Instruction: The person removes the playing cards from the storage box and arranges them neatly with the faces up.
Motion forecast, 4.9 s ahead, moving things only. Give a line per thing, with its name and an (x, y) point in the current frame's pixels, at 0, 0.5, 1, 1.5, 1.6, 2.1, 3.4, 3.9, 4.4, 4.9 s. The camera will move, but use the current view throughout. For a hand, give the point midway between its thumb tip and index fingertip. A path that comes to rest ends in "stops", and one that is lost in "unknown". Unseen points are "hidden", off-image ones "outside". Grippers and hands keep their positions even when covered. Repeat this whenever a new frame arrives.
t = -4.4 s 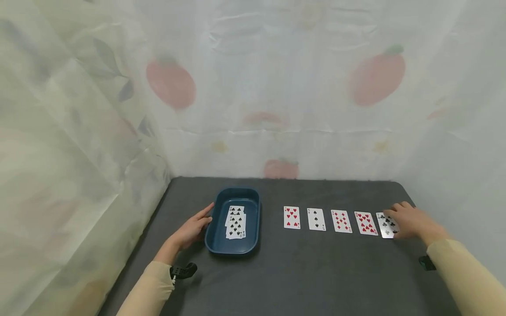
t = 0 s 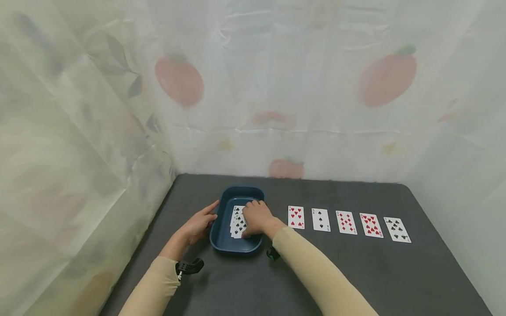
eight of spades card: (240, 226) (240, 227) (236, 234) (240, 230) (239, 230) (239, 233) (240, 234) stops
right hand: (237, 226) (236, 226) (235, 230) (235, 229) (235, 230) (235, 231) (236, 232) (237, 234) (234, 234) (234, 238)

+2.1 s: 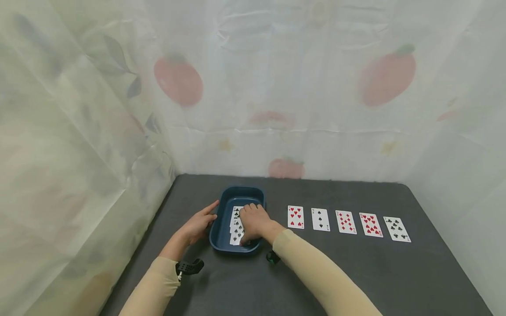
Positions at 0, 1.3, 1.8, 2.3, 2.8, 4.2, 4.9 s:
eight of spades card: (238, 233) (240, 234) (240, 235) (239, 237) (239, 237) (297, 229) (296, 251)
right hand: (235, 231) (235, 232) (237, 234) (234, 234) (234, 238) (292, 230) (291, 253)

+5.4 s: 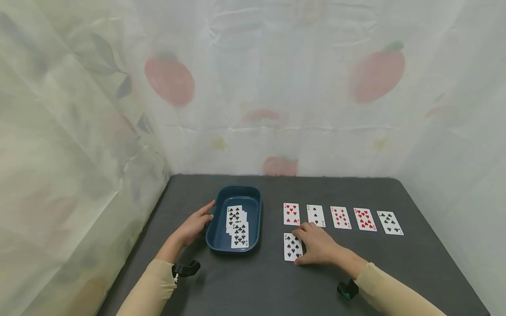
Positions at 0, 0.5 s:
right hand: (288, 249) (275, 226)

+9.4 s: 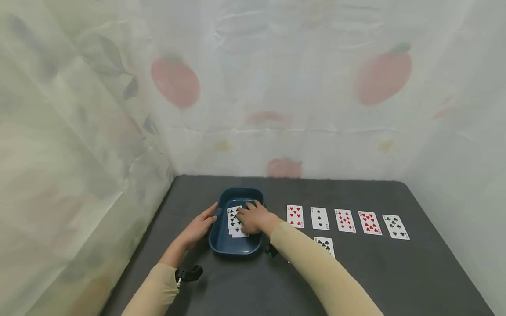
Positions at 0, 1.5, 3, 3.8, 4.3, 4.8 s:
nine of clubs card: (235, 218) (235, 232) (232, 239) stops
right hand: (232, 224) (234, 231) (230, 237) stops

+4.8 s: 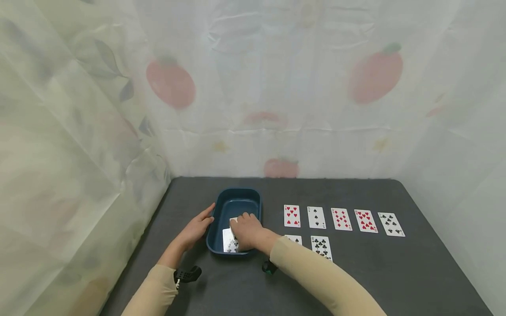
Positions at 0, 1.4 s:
nine of clubs card: (231, 241) (310, 217)
right hand: (228, 239) (306, 218)

